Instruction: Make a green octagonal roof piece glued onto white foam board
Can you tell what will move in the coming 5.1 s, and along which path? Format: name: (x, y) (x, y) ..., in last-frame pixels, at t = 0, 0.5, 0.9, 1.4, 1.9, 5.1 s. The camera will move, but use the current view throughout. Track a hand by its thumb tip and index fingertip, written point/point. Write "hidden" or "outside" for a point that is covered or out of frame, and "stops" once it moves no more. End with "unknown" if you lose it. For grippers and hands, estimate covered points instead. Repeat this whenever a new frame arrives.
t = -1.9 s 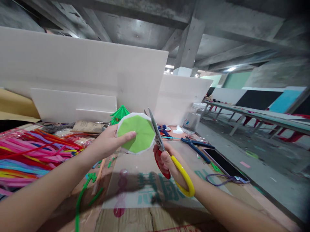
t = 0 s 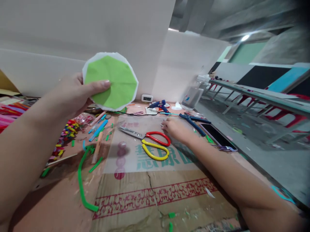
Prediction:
green paper octagon on white foam board: (110, 82) (110, 77) (112, 77) (106, 71) (104, 77) (133, 101)
scissors with red and yellow handles: (144, 139) (143, 140) (144, 128) stops
small white foam sliver: hidden (142, 141) (158, 143) (179, 145) (212, 182) hidden
left hand: (112, 83)/(113, 76) (108, 79)/(113, 70) (109, 80)/(117, 73) (104, 80)/(108, 68) (104, 80)/(104, 73) (130, 107)/(132, 103)
right hand: (163, 127)/(163, 128) (143, 143)/(146, 145) (147, 134)/(146, 135) (179, 144)/(178, 145) (218, 184)/(217, 184) unknown

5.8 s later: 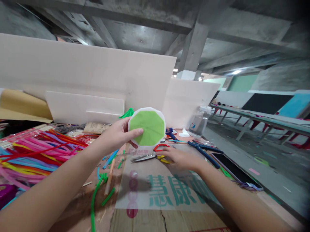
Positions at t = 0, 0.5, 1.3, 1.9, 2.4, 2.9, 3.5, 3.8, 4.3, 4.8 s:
green paper octagon on white foam board: (147, 127) (149, 126) (150, 135) (147, 146) (142, 137) (143, 139) (143, 139) (125, 120) (125, 119) (141, 134)
scissors with red and yellow handles: (156, 155) (156, 155) (189, 131) (181, 150) (175, 157) (173, 158) (171, 157) (175, 152) (174, 154) (174, 157)
left hand: (145, 130)/(144, 126) (145, 133)/(144, 129) (148, 134)/(147, 134) (151, 146)/(146, 143) (144, 137)/(140, 134) (144, 138)/(141, 135) (142, 137)/(140, 135) (128, 120)/(128, 119) (128, 119)/(128, 117) (140, 135)/(139, 132)
right hand: (165, 162)/(154, 155) (165, 159)/(156, 154) (184, 138)/(178, 135) (175, 154)/(172, 152) (174, 162)/(165, 161) (174, 163)/(163, 160) (172, 160)/(163, 161) (175, 155)/(165, 155) (174, 156)/(164, 156) (174, 162)/(164, 160)

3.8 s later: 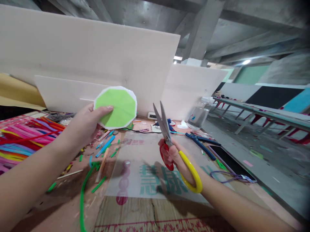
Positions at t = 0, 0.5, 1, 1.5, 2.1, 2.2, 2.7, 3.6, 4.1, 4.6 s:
green paper octagon on white foam board: (115, 108) (114, 106) (133, 123) (134, 125) (134, 125) (134, 125) (137, 133) (138, 133) (134, 127) (134, 125)
scissors with red and yellow handles: (169, 143) (167, 145) (167, 148) (167, 148) (168, 148) (168, 148) (166, 148) (169, 148) (168, 141) (162, 147)
left hand: (118, 107)/(119, 106) (117, 106)/(118, 104) (131, 123)/(132, 121) (133, 124)/(133, 123) (134, 124)/(133, 123) (134, 124)/(133, 122) (137, 132)/(135, 129) (136, 133)/(135, 131) (131, 130)/(133, 125) (133, 129)/(133, 123)
right hand: (169, 146)/(159, 146) (168, 148)/(158, 147) (166, 153)/(157, 151) (165, 153)/(158, 152) (163, 154)/(158, 152) (162, 154)/(158, 152) (168, 156)/(157, 151) (165, 154)/(159, 153) (161, 145)/(159, 141) (162, 154)/(157, 147)

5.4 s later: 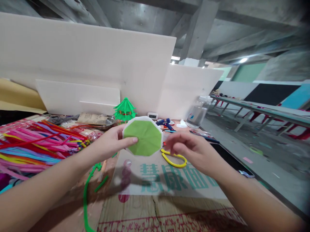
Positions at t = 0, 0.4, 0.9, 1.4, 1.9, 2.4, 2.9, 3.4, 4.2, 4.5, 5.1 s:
green paper octagon on white foam board: (142, 137) (152, 172) (150, 164) (149, 169) (151, 170) (152, 166) (143, 152) (147, 148) (145, 146) (142, 145) (142, 161)
scissors with red and yellow handles: (163, 150) (163, 150) (163, 150) (163, 150) (163, 150) (163, 150) (163, 150) (163, 150) (163, 151) (165, 149) (170, 141)
left hand: (141, 140)/(141, 136) (151, 155)/(149, 158) (148, 151)/(148, 149) (149, 157)/(150, 155) (150, 155)/(149, 156) (149, 154)/(143, 159) (145, 151)/(145, 150) (141, 156)/(149, 163) (145, 143)/(145, 135) (143, 142)/(143, 138) (148, 153)/(150, 151)
right hand: (170, 148)/(165, 149) (156, 153)/(153, 160) (155, 157)/(150, 157) (152, 159)/(146, 159) (157, 155)/(152, 161) (159, 151)/(154, 156) (158, 154)/(152, 153) (165, 155)/(161, 153) (171, 156)/(166, 149) unknown

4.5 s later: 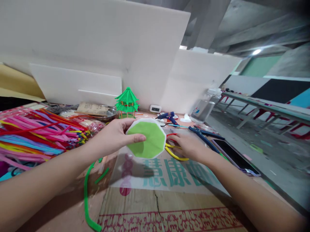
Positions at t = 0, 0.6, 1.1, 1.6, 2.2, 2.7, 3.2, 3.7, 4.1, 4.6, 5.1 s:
green paper octagon on white foam board: (146, 139) (146, 156) (143, 125) (132, 114) (130, 113) (130, 113) (129, 112) (137, 122) stops
scissors with red and yellow handles: (168, 144) (177, 136) (182, 135) (176, 142) (177, 142) (176, 141) (176, 142) (178, 140) (180, 141) (181, 141) (183, 140)
left hand: (147, 136)/(146, 131) (152, 148)/(154, 145) (141, 120)/(140, 118) (128, 108)/(131, 103) (128, 105)/(130, 100) (127, 104)/(130, 97) (126, 105)/(129, 99) (135, 116)/(137, 111) (138, 119)/(137, 115) (137, 119)/(137, 116) (132, 117)/(136, 111)

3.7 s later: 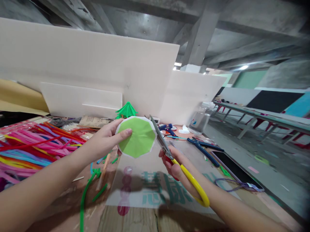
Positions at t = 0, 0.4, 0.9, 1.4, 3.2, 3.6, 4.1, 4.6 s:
green paper octagon on white foam board: (136, 137) (138, 139) (138, 138) (137, 138) hidden (121, 116) (118, 111) (111, 103)
scissors with red and yellow handles: (170, 156) (171, 157) (171, 157) (173, 156) (163, 158) (149, 161) stops
white foam offcut strip: hidden hidden hidden hidden (124, 155) (125, 153) (187, 226) hidden
right hand: (173, 165)/(160, 159) (174, 167)/(162, 160) (171, 164)/(163, 160) (170, 164)/(162, 159) (165, 165)/(161, 149) (130, 157)/(124, 153) (156, 190)/(158, 203) (122, 154)/(119, 151)

